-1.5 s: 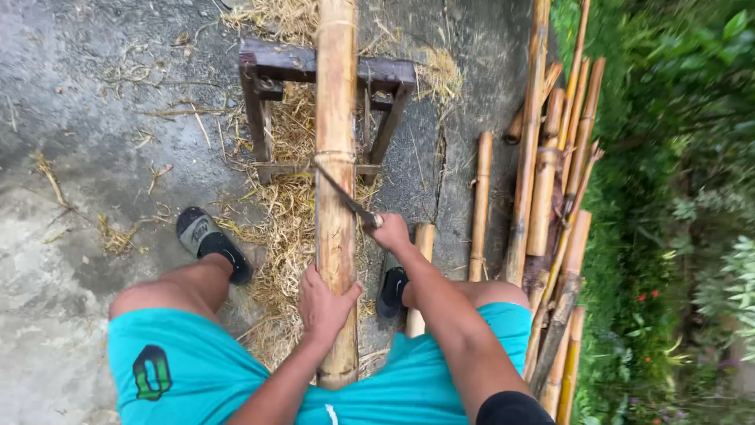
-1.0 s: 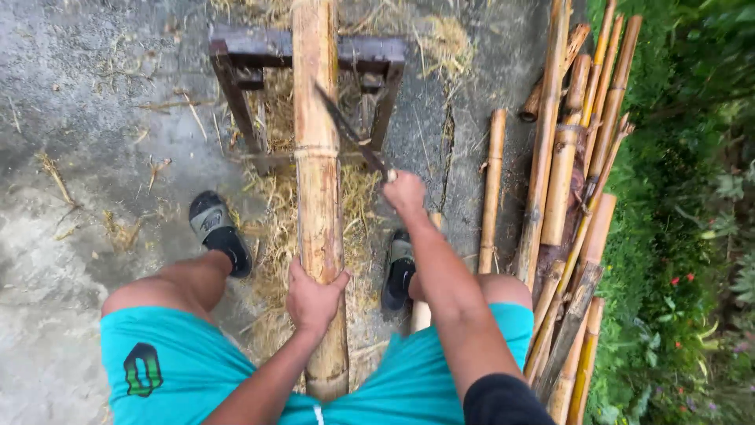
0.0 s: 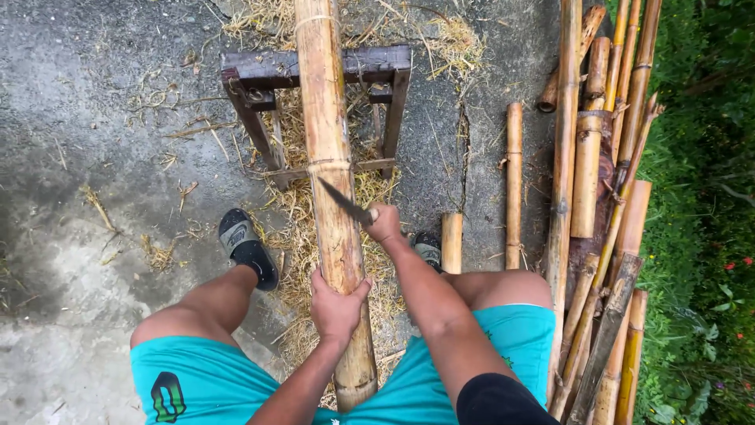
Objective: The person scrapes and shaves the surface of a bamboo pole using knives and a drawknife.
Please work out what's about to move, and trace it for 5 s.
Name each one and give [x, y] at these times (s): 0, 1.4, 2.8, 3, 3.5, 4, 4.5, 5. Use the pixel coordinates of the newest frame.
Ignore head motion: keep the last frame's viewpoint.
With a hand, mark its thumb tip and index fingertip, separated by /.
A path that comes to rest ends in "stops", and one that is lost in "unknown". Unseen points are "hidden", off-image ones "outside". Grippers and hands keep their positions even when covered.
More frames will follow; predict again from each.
drawknife with long black handle: hidden [438, 189] [290, 295] [285, 290] [272, 277] [259, 200] [250, 169] [253, 173]
thick scraped bamboo pole: [329, 174] [347, 159] [362, 159] stops
left hand: [368, 280]/[321, 267] [369, 276]/[326, 274] [305, 311]/[270, 311] [295, 306]/[261, 307] [348, 267]/[313, 276] [327, 181]/[293, 199] [326, 153]/[296, 172] [325, 152]/[299, 169]
right hand: [360, 211]/[368, 217] [421, 182]/[425, 184] [404, 232]/[423, 239] [401, 231]/[418, 245] [386, 233]/[401, 247] [375, 146]/[385, 157] [368, 129]/[378, 146] [374, 130]/[383, 147]

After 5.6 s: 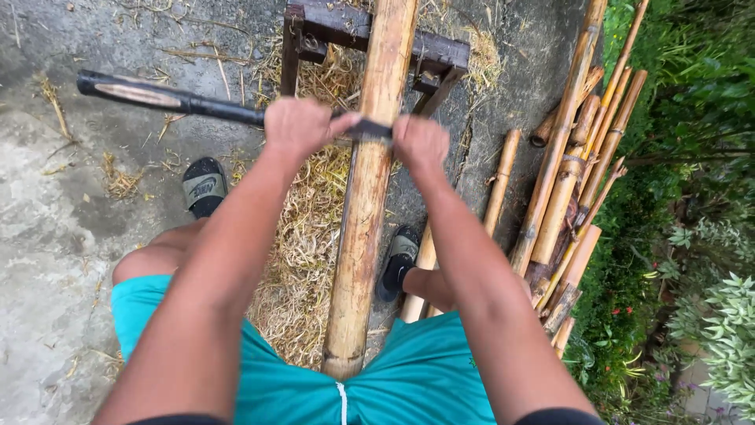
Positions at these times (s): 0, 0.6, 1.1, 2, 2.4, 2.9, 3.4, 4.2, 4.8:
drawknife with long black handle: [262, 118] [269, 112] [266, 116] [267, 137] [268, 156] [273, 158] [275, 170] [274, 147] [262, 163]
left hand: [357, 122]/[310, 138] [360, 116]/[315, 135] [364, 124]/[318, 138] [362, 143]/[319, 148] [357, 159]/[323, 151] [355, 154]/[316, 162] [357, 167]/[317, 172] [367, 123]/[337, 151] [345, 134]/[327, 159]
right hand: [405, 116]/[406, 143] [408, 108]/[409, 129] [409, 115]/[407, 135] [407, 137]/[404, 151] [404, 148]/[405, 164] [404, 136]/[405, 155] [403, 153]/[405, 168] [403, 128]/[404, 142] [396, 148]/[398, 167]

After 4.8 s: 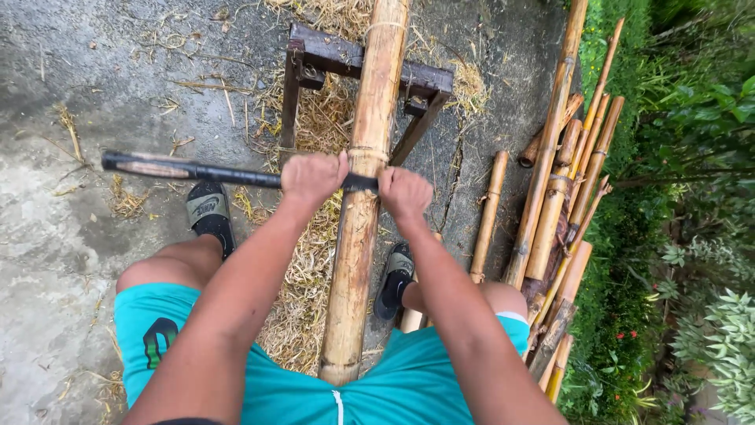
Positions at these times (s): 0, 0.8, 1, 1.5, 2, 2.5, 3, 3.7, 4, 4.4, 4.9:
drawknife with long black handle: [267, 179] [278, 142] [275, 141] [257, 250] [269, 163] [278, 136] [271, 119] [266, 202] [257, 221] [271, 194] [270, 216]
left hand: [344, 154]/[327, 177] [359, 125]/[345, 139] [362, 126]/[345, 144] [341, 233]/[325, 245] [351, 144]/[328, 163] [359, 112]/[345, 130] [361, 105]/[341, 125] [349, 192]/[334, 200] [333, 203]/[323, 212] [347, 170]/[332, 185] [353, 202]/[335, 216]
right hand: [391, 168]/[393, 186] [403, 138]/[403, 151] [402, 144]/[403, 158] [383, 245]/[385, 255] [395, 152]/[397, 172] [401, 131]/[401, 144] [403, 123]/[403, 140] [392, 202]/[395, 216] [382, 208]/[386, 223] [391, 183]/[394, 197] [399, 210]/[402, 222]

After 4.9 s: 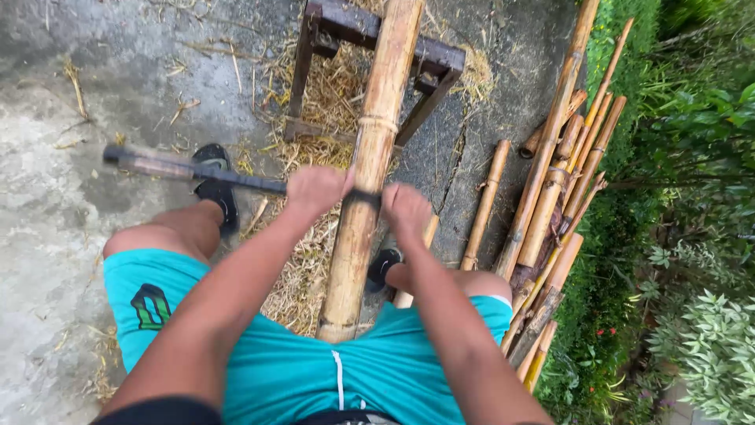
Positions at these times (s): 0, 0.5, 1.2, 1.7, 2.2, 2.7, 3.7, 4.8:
drawknife with long black handle: [268, 184] [255, 256] [255, 227] [254, 235] [254, 231] [258, 223] [252, 265] [259, 256]
left hand: [351, 173]/[333, 187] [339, 243]/[322, 255] [343, 217]/[323, 231] [341, 224]/[322, 234] [342, 231]/[318, 243] [347, 228]/[325, 237] [334, 270]/[316, 275] [339, 250]/[322, 260]
right hand: [395, 185]/[398, 198] [377, 252]/[377, 263] [377, 230]/[381, 241] [376, 235]/[379, 245] [377, 246]/[378, 257] [381, 244]/[380, 256] [369, 270]/[371, 284] [378, 258]/[379, 270]

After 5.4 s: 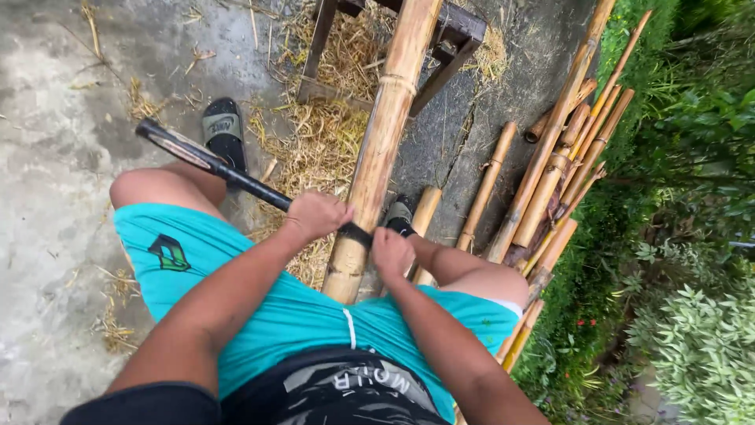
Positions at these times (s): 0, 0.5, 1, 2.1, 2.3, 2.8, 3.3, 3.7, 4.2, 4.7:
drawknife with long black handle: [274, 197] [269, 194] [268, 199] [274, 203] [267, 193] [273, 200] [269, 201] [275, 201] [307, 89] [320, 43]
left hand: [352, 210]/[333, 215] [352, 217]/[329, 221] [355, 207]/[334, 212] [351, 214]/[330, 220] [349, 210]/[328, 214] [350, 213]/[334, 216] [352, 210]/[331, 217] [351, 204]/[338, 206] [386, 76]/[368, 92] [397, 29]/[381, 50]
right hand: [382, 230]/[382, 238] [378, 235]/[378, 247] [384, 223]/[385, 237] [379, 232]/[379, 242] [378, 229]/[378, 242] [383, 229]/[383, 242] [379, 229]/[379, 239] [386, 218]/[388, 232] [425, 94]/[425, 116] [437, 51]/[435, 72]

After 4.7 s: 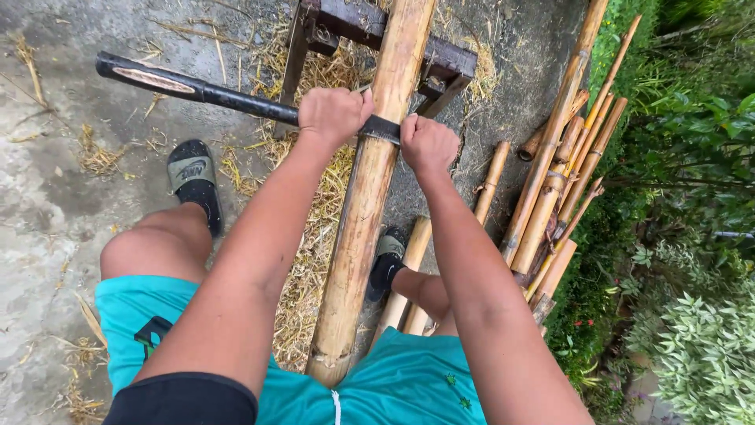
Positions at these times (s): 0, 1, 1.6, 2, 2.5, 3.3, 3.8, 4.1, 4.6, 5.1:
drawknife with long black handle: [281, 112] [284, 112] [285, 119] [272, 188] [291, 99] [274, 178] [288, 125] [267, 183] [283, 120] [282, 138]
left hand: [368, 94]/[352, 114] [365, 89]/[347, 112] [362, 94]/[347, 117] [344, 169]/[335, 178] [374, 75]/[356, 100] [355, 163]/[336, 178] [360, 102]/[347, 115] [334, 165]/[328, 168] [351, 98]/[343, 106] [348, 125]/[336, 130]
right hand: [414, 113]/[414, 132] [411, 105]/[414, 120] [410, 113]/[410, 131] [395, 178]/[401, 195] [422, 97]/[424, 114] [400, 177]/[406, 193] [409, 115]/[414, 139] [383, 180]/[391, 198] [399, 109]/[406, 129] [400, 133]/[406, 162]

